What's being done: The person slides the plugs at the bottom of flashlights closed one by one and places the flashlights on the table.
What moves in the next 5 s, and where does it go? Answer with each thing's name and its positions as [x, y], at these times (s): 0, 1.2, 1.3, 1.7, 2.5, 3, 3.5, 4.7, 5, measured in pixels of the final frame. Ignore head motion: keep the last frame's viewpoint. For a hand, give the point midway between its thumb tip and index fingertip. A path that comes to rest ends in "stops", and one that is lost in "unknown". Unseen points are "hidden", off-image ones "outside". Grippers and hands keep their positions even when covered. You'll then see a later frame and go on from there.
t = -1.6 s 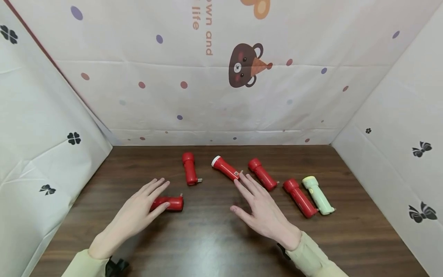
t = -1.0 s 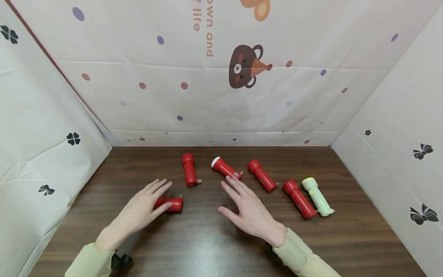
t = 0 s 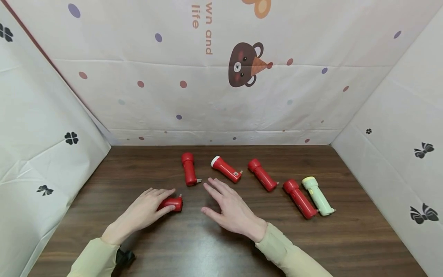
red flashlight: [165, 204] [170, 201] [172, 201] [174, 199] [179, 199] stops
left hand: [174, 201] [180, 203] [180, 202] [183, 202] [190, 201] [192, 201] [192, 202] [191, 204] [189, 205]
right hand: [204, 198] [196, 196] [197, 194] [196, 192] [198, 194] [197, 197] [197, 198] [197, 203] [197, 204]

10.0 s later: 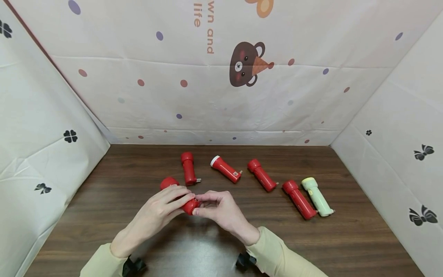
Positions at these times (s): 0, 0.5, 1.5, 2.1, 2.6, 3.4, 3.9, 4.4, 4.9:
red flashlight: [180, 195] [180, 196] [178, 201] [175, 208] [172, 210] [171, 211] [171, 211] stops
left hand: [191, 207] [190, 207] [187, 210] [182, 218] [178, 219] [175, 220] [175, 221] [175, 223] [169, 220]
right hand: [193, 208] [193, 209] [189, 213] [184, 222] [182, 223] [180, 228] [179, 230] stops

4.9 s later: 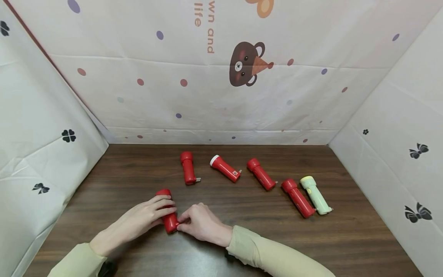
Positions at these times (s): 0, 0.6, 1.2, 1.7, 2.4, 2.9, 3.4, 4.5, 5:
left hand: [170, 219] [167, 209] [160, 195] [160, 191] [161, 191] [162, 184] [167, 180] [182, 165] [186, 162]
right hand: [176, 229] [173, 227] [170, 229] [164, 229] [161, 231] [164, 228] [174, 224] [199, 197] [201, 188]

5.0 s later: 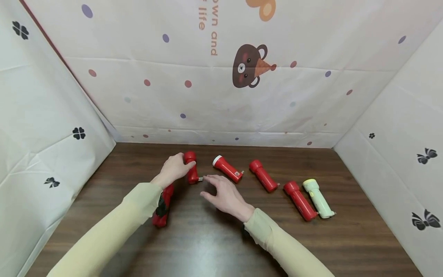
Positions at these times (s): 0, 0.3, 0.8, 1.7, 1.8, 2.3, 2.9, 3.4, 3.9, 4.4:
red flashlight: [191, 168] [191, 168] [192, 167] [193, 167] [193, 166] [196, 165] [199, 168] [199, 171] stops
left hand: [189, 162] [190, 166] [195, 168] [193, 166] [193, 166] [197, 162] [201, 166] [201, 169] [198, 170] [201, 170]
right hand: [203, 187] [203, 184] [202, 181] [201, 180] [201, 180] [201, 180] [203, 184] [205, 190] [207, 192] [210, 192]

